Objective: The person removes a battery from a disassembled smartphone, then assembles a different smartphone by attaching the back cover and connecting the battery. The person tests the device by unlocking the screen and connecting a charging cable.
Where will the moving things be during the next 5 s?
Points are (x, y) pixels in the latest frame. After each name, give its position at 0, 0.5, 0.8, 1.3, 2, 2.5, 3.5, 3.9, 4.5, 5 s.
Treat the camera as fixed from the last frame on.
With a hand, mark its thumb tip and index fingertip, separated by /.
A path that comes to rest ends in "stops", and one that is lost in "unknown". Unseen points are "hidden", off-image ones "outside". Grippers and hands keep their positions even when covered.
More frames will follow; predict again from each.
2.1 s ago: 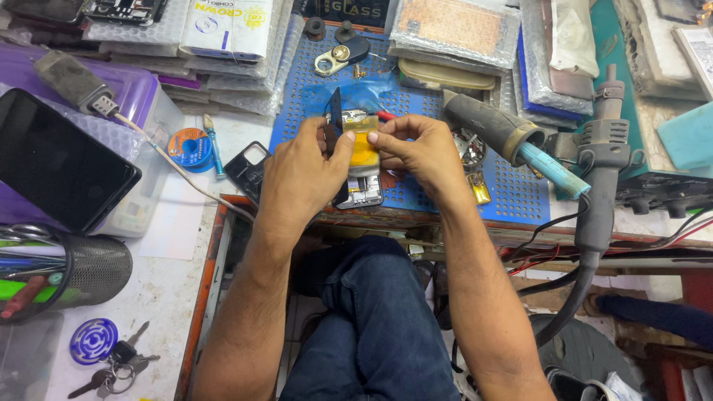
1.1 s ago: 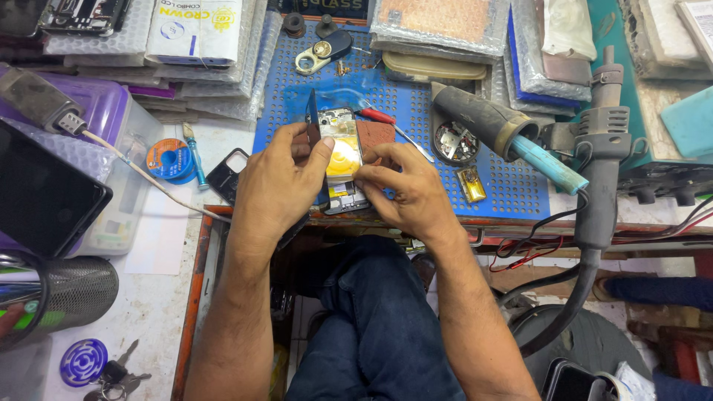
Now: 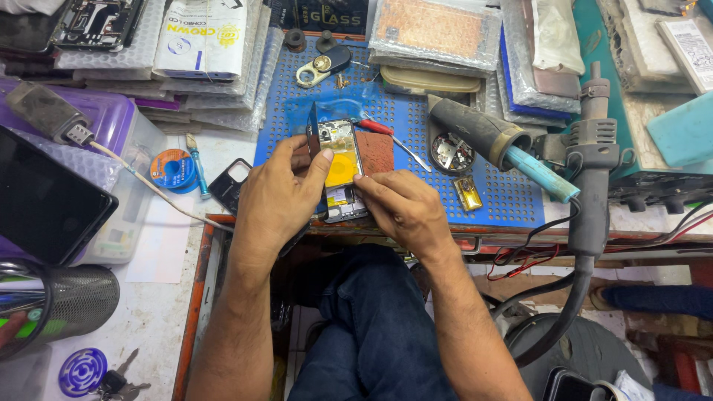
glossy black phone back cover: (313, 131) (314, 131) (315, 133) (314, 132) (318, 125) (327, 125) stops
yellow charging coil sheet: (341, 166) (342, 166) (343, 169) (345, 169) (350, 164) (357, 159) stops
opened smartphone body: (341, 172) (341, 171) (342, 172) (340, 173) (347, 167) (353, 157) stops
left hand: (327, 155)/(304, 141) (329, 155)/(306, 141) (329, 155)/(306, 140) (326, 154)/(301, 134) (342, 160)/(347, 124) (349, 172)/(347, 155) (353, 177)/(353, 149) stops

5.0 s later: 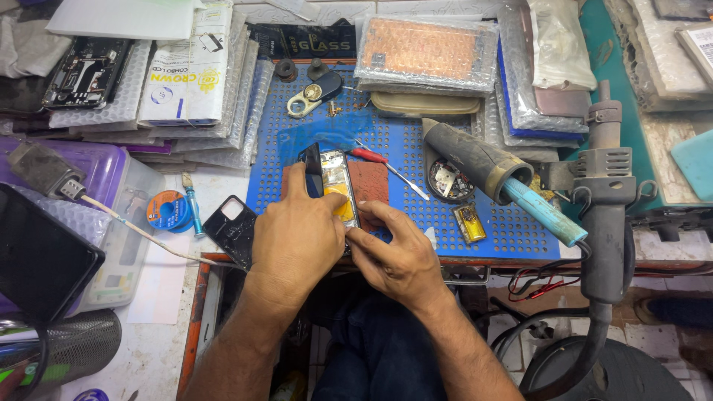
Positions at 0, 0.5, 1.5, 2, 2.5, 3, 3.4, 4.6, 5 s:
glossy black phone back cover: (313, 170) (312, 169) (312, 170) (313, 173) (313, 174) (306, 171) (306, 195) (308, 199) (313, 201)
left hand: (336, 219)/(343, 194) (335, 219)/(340, 198) (328, 219)/(339, 197) (331, 220)/(341, 196) (330, 222)/(340, 197) (332, 229)/(302, 154) (328, 231)/(285, 165) (336, 243)/(297, 190) (338, 238)/(297, 186)
right hand: (355, 246)/(349, 228) (348, 257)/(349, 242) (351, 174)/(352, 169) (346, 175)/(352, 166) (350, 181)/(353, 166) stops

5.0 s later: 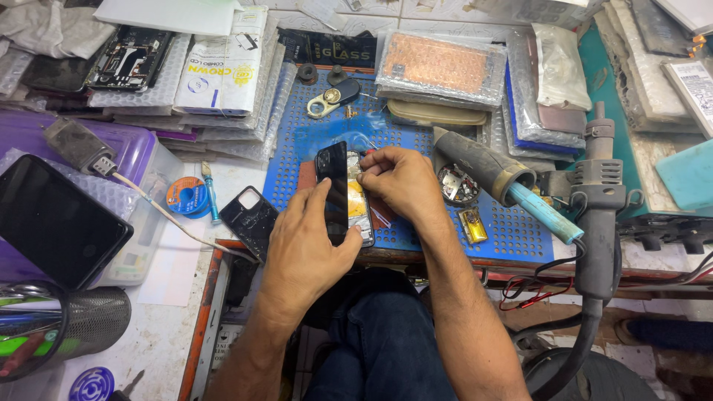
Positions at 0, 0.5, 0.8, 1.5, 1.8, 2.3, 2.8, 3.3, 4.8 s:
glossy black phone back cover: (335, 192) (344, 190) (347, 188) (339, 180) (335, 176) (331, 172) (330, 169) (325, 171) (321, 177)
yellow charging coil sheet: (355, 199) (366, 204) (364, 201) (359, 192) (356, 194) (352, 194) (349, 193) (354, 191) (385, 218)
opened smartphone body: (358, 203) (368, 211) (370, 210) (360, 202) (356, 203) (343, 211) stops
left hand: (357, 228)/(321, 177) (361, 209)/(317, 157) (373, 224)/(319, 164) (361, 205)/(319, 154) (351, 206)/(320, 159) (336, 201)/(322, 163) (336, 201)/(324, 164) (326, 197)/(320, 164) (324, 203)/(318, 165)
right hand: (365, 178)/(367, 163) (364, 177)/(370, 162) (365, 175)/(369, 160) (366, 176)/(369, 161) (367, 176)/(369, 161) (367, 178)/(368, 162) (367, 175)/(369, 160) (377, 169)/(372, 153) (408, 198)/(412, 192)

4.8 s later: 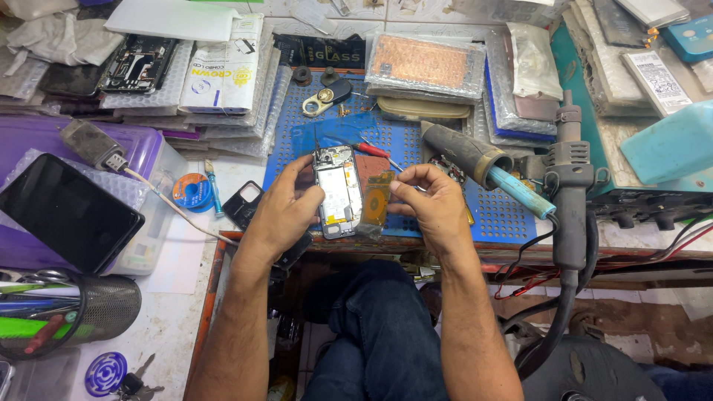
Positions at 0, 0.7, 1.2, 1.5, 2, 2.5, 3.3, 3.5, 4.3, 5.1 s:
glossy black phone back cover: (315, 167) (315, 168) (315, 169) (315, 167) (315, 167) (315, 169) (311, 176) (308, 183) (359, 295) (264, 345)
yellow charging coil sheet: (375, 203) (380, 188) (390, 188) stops
cracked black phone back cover: (244, 205) (244, 205) (244, 205) (244, 205) (244, 205) (244, 205) (244, 205) (244, 205) (244, 205) (272, 225)
left hand: (319, 189)/(312, 157) (319, 190)/(311, 157) (321, 189)/(315, 157) (319, 191)/(311, 160) (320, 190)/(312, 159) (320, 190)/(310, 157) (304, 188)/(307, 161) (306, 194)/(299, 169) (356, 318)/(349, 285) (265, 359)/(246, 331)
right hand: (396, 184)/(400, 178) (397, 164)/(394, 156) (322, 164)/(331, 155) (325, 159)/(335, 161) (331, 163)/(336, 162) (329, 161)/(335, 161) (324, 164)/(333, 157) (333, 165)/(334, 146) (376, 297)/(373, 270) (285, 274)/(283, 263)

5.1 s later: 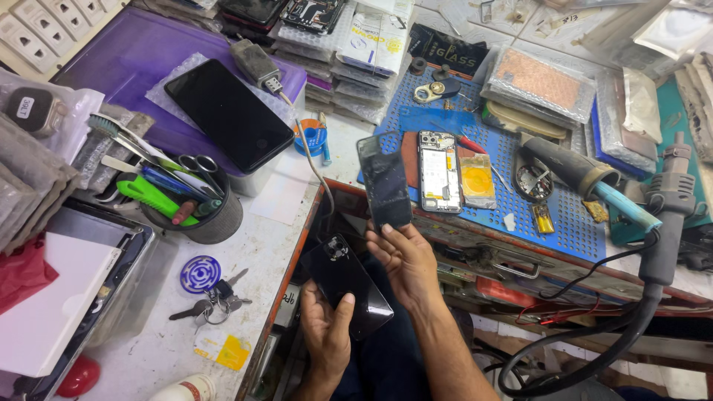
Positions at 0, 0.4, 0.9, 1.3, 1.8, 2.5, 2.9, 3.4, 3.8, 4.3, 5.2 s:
glossy black phone back cover: (350, 285) (389, 315) (385, 311) (370, 303) (375, 302) (360, 299) (378, 302) (381, 306) (410, 321) (420, 330) (417, 352)
cracked black phone back cover: (384, 182) (447, 248) (401, 229) (378, 196) (372, 192) (407, 252) (419, 289) (421, 291) (449, 317) (456, 327) (384, 179)
left hand: (350, 297)/(334, 269) (390, 325)/(381, 300) (391, 323)/(389, 301) (380, 319)/(378, 299) (373, 307)/(370, 289) (358, 311)/(360, 276) (373, 310)/(383, 277) (360, 297)/(381, 282) (402, 308)/(412, 290) (417, 320)/(425, 299) (417, 348)/(414, 345)
right hand: (388, 227)/(383, 218) (436, 298)/(447, 270) (391, 273)/(397, 251) (371, 234)/(375, 222) (380, 232)/(376, 225) (424, 293)/(422, 274) (438, 330)/(437, 304) (437, 335)/(438, 308) (458, 361)/(464, 333) (465, 373)/(470, 346) (399, 210)/(393, 214)

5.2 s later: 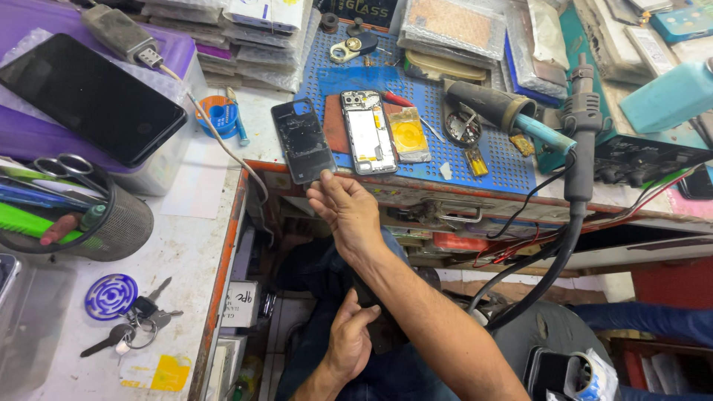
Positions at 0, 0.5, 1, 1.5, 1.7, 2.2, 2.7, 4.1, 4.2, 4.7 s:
glossy black phone back cover: (375, 312) (380, 306) (381, 306) (378, 301) (374, 301) (375, 299) (365, 287) stops
yellow charging coil sheet: (409, 135) (409, 135) (408, 132) (432, 154) (429, 221) (421, 293) (379, 302) stops
left hand: (375, 309)/(373, 306) (379, 310)/(385, 278) (380, 313)/(388, 280) (378, 311)/(378, 272) (371, 304)/(374, 271) (368, 305)/(368, 270) (338, 291)/(344, 261) (357, 295)/(352, 266) stops
right hand: (328, 173)/(323, 179) (424, 144)/(437, 136) (406, 144)/(435, 142) (446, 155)/(441, 145) (445, 230)/(425, 208) (427, 316)/(425, 297) (368, 332)/(384, 299) (367, 330)/(379, 297) stops

